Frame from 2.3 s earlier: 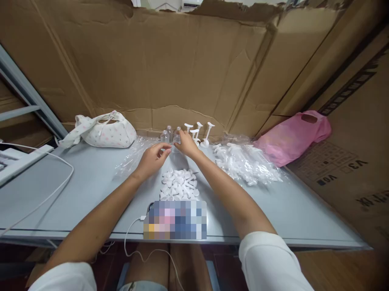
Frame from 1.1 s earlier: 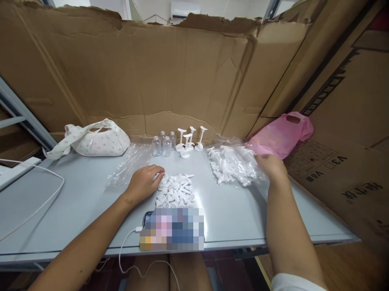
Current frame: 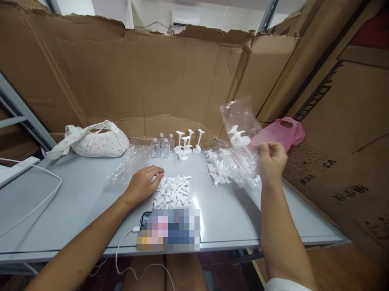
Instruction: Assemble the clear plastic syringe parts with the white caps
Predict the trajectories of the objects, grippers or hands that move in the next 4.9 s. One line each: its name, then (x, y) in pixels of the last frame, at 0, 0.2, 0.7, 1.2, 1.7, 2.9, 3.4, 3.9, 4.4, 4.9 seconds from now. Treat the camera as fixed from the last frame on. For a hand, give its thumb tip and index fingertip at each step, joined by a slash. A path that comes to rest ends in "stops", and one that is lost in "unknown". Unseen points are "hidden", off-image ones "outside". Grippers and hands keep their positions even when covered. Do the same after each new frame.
clear plastic bag: (242, 133) (210, 149) (184, 174) (184, 182) (184, 183) (209, 150) (226, 138) (216, 142) (217, 149) (211, 149)
clear syringe with white plunger: (243, 147) (214, 156) (187, 175) (186, 183) (184, 185) (163, 163) (163, 162) (172, 166) stops
left hand: (162, 175)/(164, 175) (161, 172)/(164, 170) (165, 174)/(167, 175) (169, 185)/(174, 180) (173, 189)/(179, 174) (156, 169)/(158, 158) (151, 169)/(156, 160) (158, 171)/(166, 164) (157, 163)/(158, 154) (161, 165)/(157, 169)
right hand: (262, 145)/(262, 147) (229, 151)/(227, 154) (202, 171)/(200, 173) (197, 176)/(194, 179) (195, 177)/(192, 179) (224, 152)/(224, 149) (243, 147)/(242, 145) (232, 149)/(230, 147) (221, 156)/(217, 150) (222, 167)/(216, 148)

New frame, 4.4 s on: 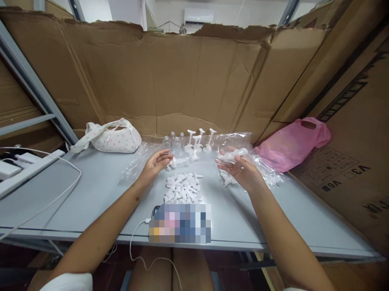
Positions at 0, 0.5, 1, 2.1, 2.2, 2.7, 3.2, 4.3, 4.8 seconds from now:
clear plastic bag: (230, 148) (223, 148) (215, 145) (231, 141) (235, 138) (234, 141) (189, 215) (192, 184) (199, 160)
left hand: (170, 160)/(170, 152) (173, 162)/(169, 165) (172, 164)/(168, 166) (179, 175)/(180, 172) (179, 174)/(180, 172) (167, 157)/(166, 152) (176, 163)/(177, 167) (182, 172)/(177, 172) (183, 176)/(180, 174)
right hand: (235, 155)/(229, 150) (236, 166)/(229, 147) (229, 158)/(224, 152) (246, 149)/(240, 144) (251, 148)/(245, 143) (253, 149)/(252, 143) (203, 173)/(202, 173) (209, 166)/(211, 169) (211, 166)/(212, 169)

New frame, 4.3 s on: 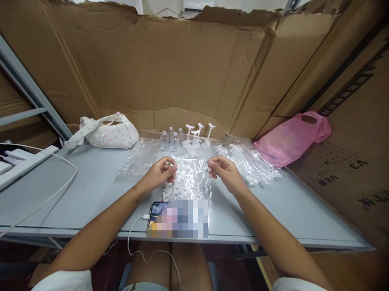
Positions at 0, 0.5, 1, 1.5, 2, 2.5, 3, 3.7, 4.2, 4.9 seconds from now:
clear plastic bag: (191, 179) (198, 156) (189, 145) (192, 155) (190, 150) (190, 152) (188, 152) (186, 154) (167, 140) (142, 158)
left hand: (180, 168)/(175, 168) (181, 171)/(178, 170) (176, 165)/(174, 159) (182, 172)/(186, 165) (181, 165)/(180, 154) (179, 164)/(174, 149) (183, 168)/(177, 149) (176, 163)/(177, 146) (152, 166)/(148, 140) (126, 165)/(130, 155)
right hand: (208, 161)/(210, 165) (210, 161)/(211, 164) (204, 167)/(202, 162) (205, 169)/(201, 159) (194, 168)/(195, 167) (196, 171)/(193, 165) (193, 170)/(193, 167) (198, 167)/(192, 164) (202, 170)/(203, 150) (205, 169)/(204, 149)

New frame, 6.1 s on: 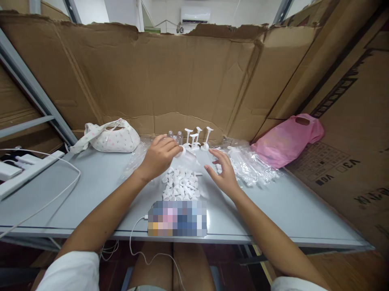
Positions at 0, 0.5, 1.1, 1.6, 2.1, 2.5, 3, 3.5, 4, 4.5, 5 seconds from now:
clear syringe with white plunger: (181, 154) (208, 159) (208, 166) (209, 168) (209, 165) (210, 164) (210, 165) (210, 166) (228, 159) (220, 162) (214, 171)
white nozzle cap: hidden hidden (190, 173) (193, 177) (188, 173) (188, 171) (188, 170) (188, 171) (172, 168) (164, 179) hidden
left hand: (175, 150)/(181, 152) (191, 165)/(203, 160) (196, 177)/(186, 173) (199, 178)/(187, 189) (193, 173)/(189, 175) (196, 174)/(190, 169) (195, 175)/(189, 166) (189, 165)/(185, 182) (177, 164)/(167, 179) (163, 186)/(165, 182) (177, 169)/(177, 166)
right hand: (205, 167)/(207, 151) (205, 170)/(209, 156) (208, 169)/(208, 157) (211, 175)/(209, 162) (207, 170)/(208, 160) (207, 170)/(210, 158) (208, 169)/(211, 158) (209, 172)/(211, 160) (223, 166)/(225, 152) (216, 167)/(217, 155) (211, 169)/(206, 164)

